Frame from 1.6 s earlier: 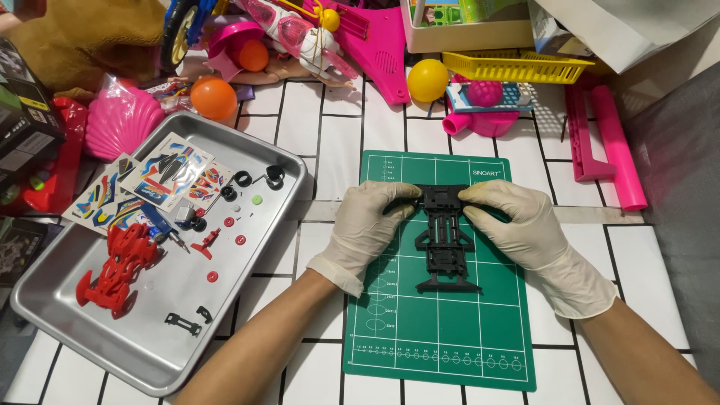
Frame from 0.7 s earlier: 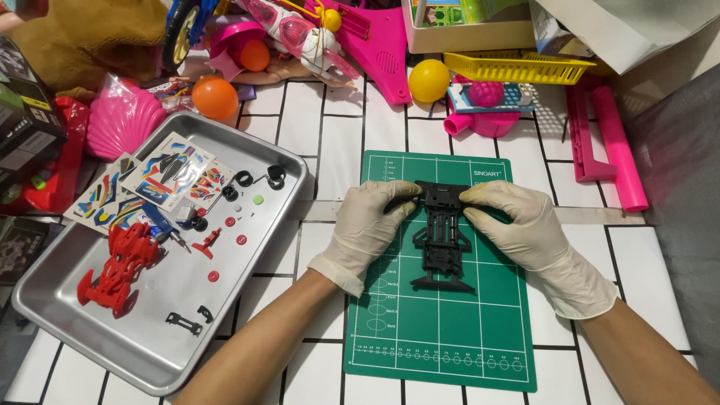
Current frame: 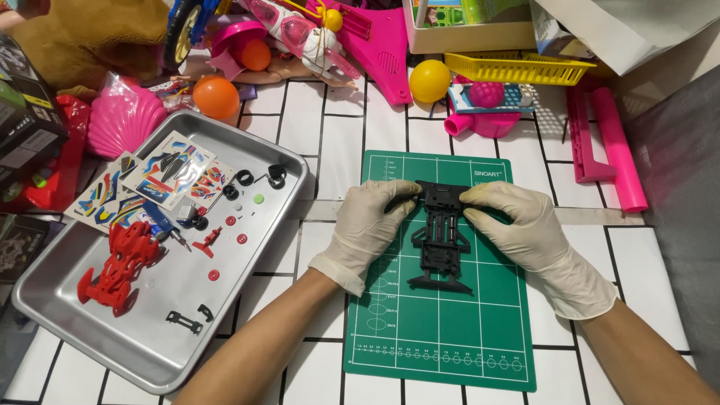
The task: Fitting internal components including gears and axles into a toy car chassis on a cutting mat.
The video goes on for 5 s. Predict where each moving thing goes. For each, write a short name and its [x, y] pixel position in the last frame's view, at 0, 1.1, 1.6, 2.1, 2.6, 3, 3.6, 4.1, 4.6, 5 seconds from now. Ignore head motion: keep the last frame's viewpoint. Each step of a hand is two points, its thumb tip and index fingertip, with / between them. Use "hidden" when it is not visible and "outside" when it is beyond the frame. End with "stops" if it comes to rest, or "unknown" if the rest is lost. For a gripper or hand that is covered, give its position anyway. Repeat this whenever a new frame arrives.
left hand: [415, 204]/[418, 189] [413, 209]/[417, 194] [416, 209]/[419, 195] [416, 210]/[419, 194] [416, 209]/[421, 196] [416, 213]/[422, 196] [418, 212]/[419, 194] [422, 218]/[421, 199] stops

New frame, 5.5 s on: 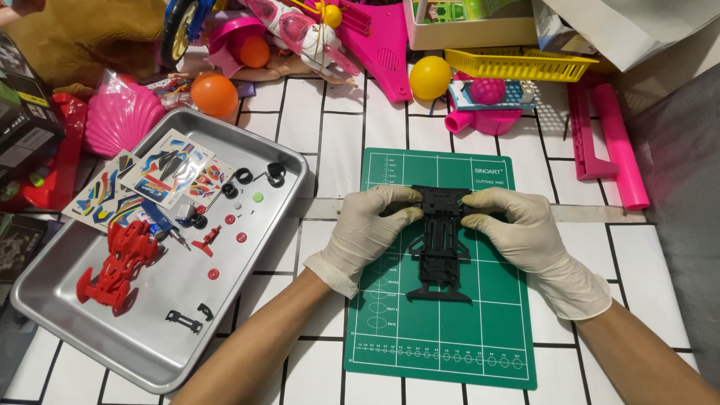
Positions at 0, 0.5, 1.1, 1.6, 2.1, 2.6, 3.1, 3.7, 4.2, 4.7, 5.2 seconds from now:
left hand: [425, 212]/[422, 196] [423, 208]/[422, 191] [421, 210]/[420, 190] [427, 214]/[422, 195] [423, 216]/[420, 197] [423, 214]/[421, 194] [423, 217]/[421, 198] [417, 211]/[417, 189] [420, 208]/[419, 189] [420, 211]/[419, 189] [433, 224]/[421, 192]

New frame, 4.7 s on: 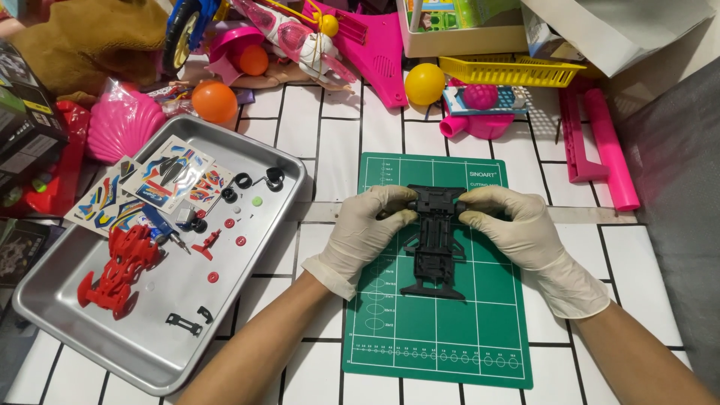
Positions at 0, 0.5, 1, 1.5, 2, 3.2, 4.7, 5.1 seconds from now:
black toy car chassis: [434, 241] [433, 240] [432, 240] [435, 237] [434, 237] [429, 237] [442, 238] [458, 236]
left hand: [416, 214]/[415, 193] [429, 227]/[416, 195] [424, 216]/[415, 191] [413, 208]/[417, 192] [409, 208]/[417, 192] [409, 203]/[416, 192] [424, 209]/[428, 192] [435, 211]/[439, 196]
right hand: [459, 218]/[459, 198] [458, 222]/[458, 199] [457, 221]/[459, 199] [456, 215]/[459, 196] [454, 213]/[457, 195] [450, 215]/[452, 202] [457, 193]/[467, 157] [460, 200]/[460, 174]

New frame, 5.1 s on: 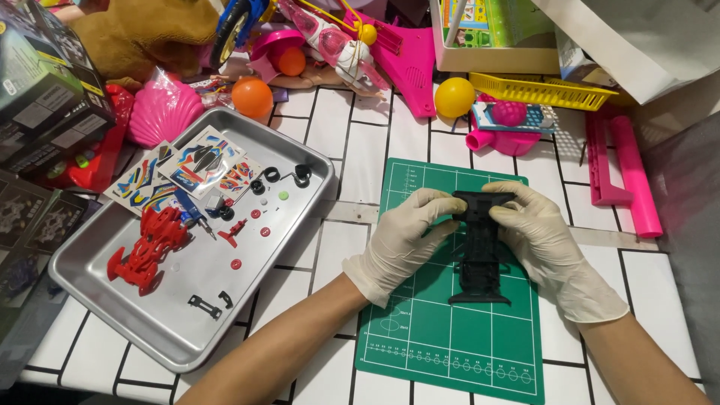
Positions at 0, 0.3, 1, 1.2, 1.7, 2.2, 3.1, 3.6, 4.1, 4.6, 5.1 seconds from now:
small black tire: [303, 171] [303, 171] hidden hidden hidden [448, 168] [458, 200] [459, 200] [460, 204] stops
left hand: [460, 220]/[467, 206] [460, 217]/[467, 203] [316, 164]/[312, 162] [304, 168]/[303, 166] [308, 159]/[306, 159] [452, 172]/[451, 154] [461, 208]/[459, 185] [465, 211]/[462, 187] [463, 210]/[460, 189] [464, 213]/[461, 192] [464, 215]/[461, 195]
right hand: [485, 211]/[486, 187] [471, 225]/[483, 193] [447, 229]/[464, 193] [448, 227]/[465, 193] [451, 225]/[468, 192] [456, 212]/[473, 177] [457, 209]/[475, 172] [460, 209]/[476, 176] [459, 212]/[476, 177] stops

